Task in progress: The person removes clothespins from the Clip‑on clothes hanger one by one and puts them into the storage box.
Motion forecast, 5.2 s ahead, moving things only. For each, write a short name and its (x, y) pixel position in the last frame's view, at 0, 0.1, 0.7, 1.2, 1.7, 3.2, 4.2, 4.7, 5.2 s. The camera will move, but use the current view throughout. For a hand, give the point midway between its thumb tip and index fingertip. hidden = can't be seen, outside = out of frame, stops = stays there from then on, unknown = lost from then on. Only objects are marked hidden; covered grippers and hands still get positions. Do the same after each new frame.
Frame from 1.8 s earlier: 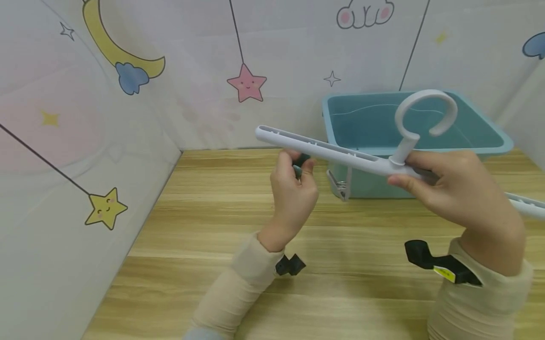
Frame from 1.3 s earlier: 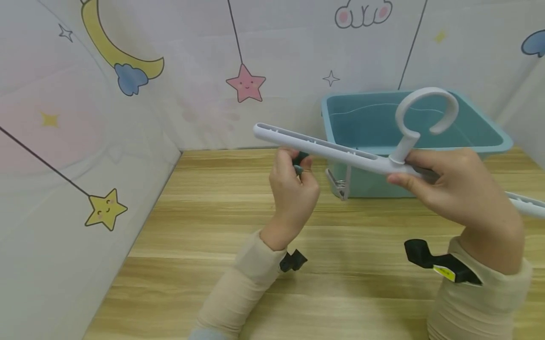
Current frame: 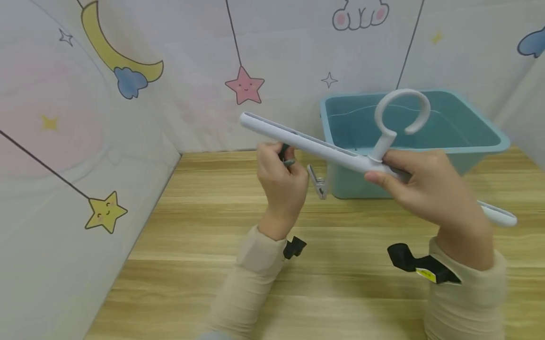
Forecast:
white clip-on clothes hanger: (374, 166) (373, 164) (379, 160) (392, 156) (425, 151) (422, 158) (419, 161) stops
dark green clothespin: (285, 156) (285, 153) (290, 151) (297, 149) (311, 137) (347, 118) hidden hidden hidden
light gray clothespin: (318, 182) (319, 180) (324, 173) (335, 167) (360, 159) (359, 168) (357, 171) (353, 174) (353, 174)
left hand: (283, 145) (283, 143) (291, 141) (297, 142) (313, 133) (348, 121) (348, 135) stops
right hand: (368, 178) (364, 174) (370, 167) (382, 164) (414, 160) (412, 167) (407, 169) stops

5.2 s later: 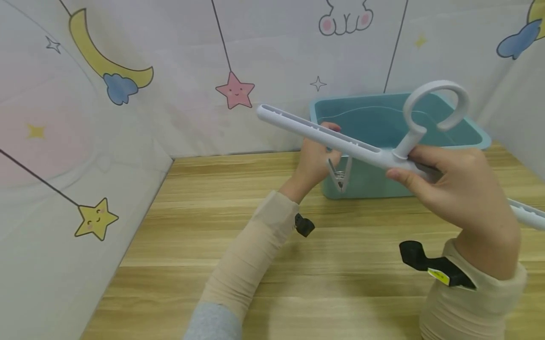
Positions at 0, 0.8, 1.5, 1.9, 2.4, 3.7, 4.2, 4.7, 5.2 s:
white clip-on clothes hanger: (397, 161) (392, 162) (394, 161) (394, 160) (394, 161) (384, 166) (381, 167) (378, 167) (375, 167)
light gray clothespin: (340, 176) (340, 176) (340, 176) (340, 176) (340, 176) (329, 177) (327, 179) (324, 180) (321, 179)
left hand: (335, 139) (323, 142) (314, 148) (311, 151) (313, 154) (330, 166) (332, 170) (331, 175) (328, 173)
right hand: (389, 171) (386, 171) (386, 170) (386, 170) (387, 170) (377, 173) (368, 172) (368, 174) (364, 174)

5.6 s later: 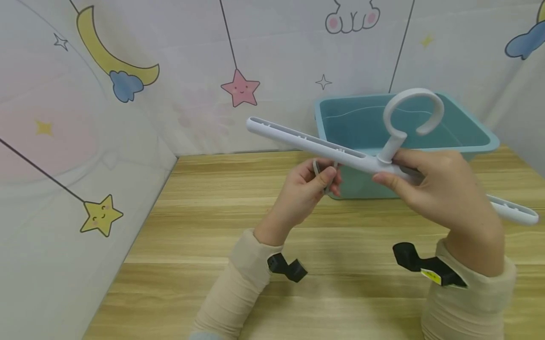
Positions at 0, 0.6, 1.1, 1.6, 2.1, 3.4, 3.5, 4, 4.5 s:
white clip-on clothes hanger: (382, 166) (381, 167) (380, 166) (380, 166) (374, 166) (366, 159) (366, 159) (378, 156) (389, 153)
light gray clothespin: (324, 176) (317, 173) (315, 171) (314, 171) (315, 170) (312, 164) (312, 164) (314, 161) (315, 153)
left hand: (332, 171) (328, 171) (329, 170) (328, 168) (325, 163) (313, 150) (314, 150) (316, 150) (320, 147)
right hand: (372, 174) (370, 174) (371, 174) (370, 175) (365, 172) (359, 166) (359, 166) (366, 162) (379, 161)

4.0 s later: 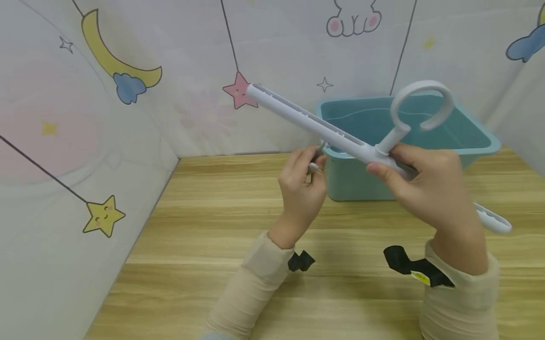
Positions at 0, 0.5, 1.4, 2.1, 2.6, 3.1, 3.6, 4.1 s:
white clip-on clothes hanger: (379, 158) (390, 155) (396, 156) (395, 158) (396, 158) (395, 159) stops
light gray clothespin: (315, 162) (316, 155) (325, 139) (346, 122) (348, 124) (347, 130) (348, 134) hidden
left hand: (317, 152) (321, 149) (333, 133) (346, 125) (348, 128) (347, 131) stops
right hand: (367, 164) (380, 163) (389, 165) (384, 165) (387, 168) (383, 167) stops

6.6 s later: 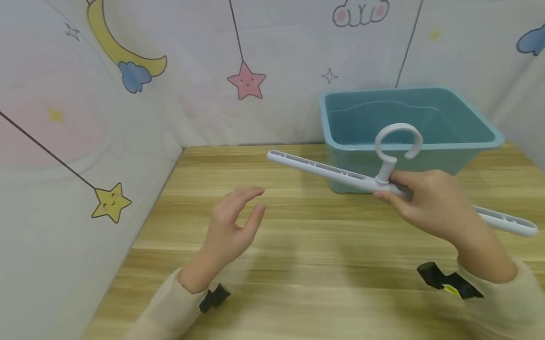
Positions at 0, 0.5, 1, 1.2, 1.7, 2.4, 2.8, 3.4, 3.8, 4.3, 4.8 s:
white clip-on clothes hanger: (381, 186) (370, 202) (352, 216) (348, 221) (341, 233) (334, 240) stops
left hand: (260, 197) (250, 199) (245, 198) (242, 198) (247, 203) (243, 201) (247, 201) (248, 201) unknown
right hand: (369, 194) (361, 210) (347, 222) (343, 227) (336, 238) (330, 243) (335, 244) stops

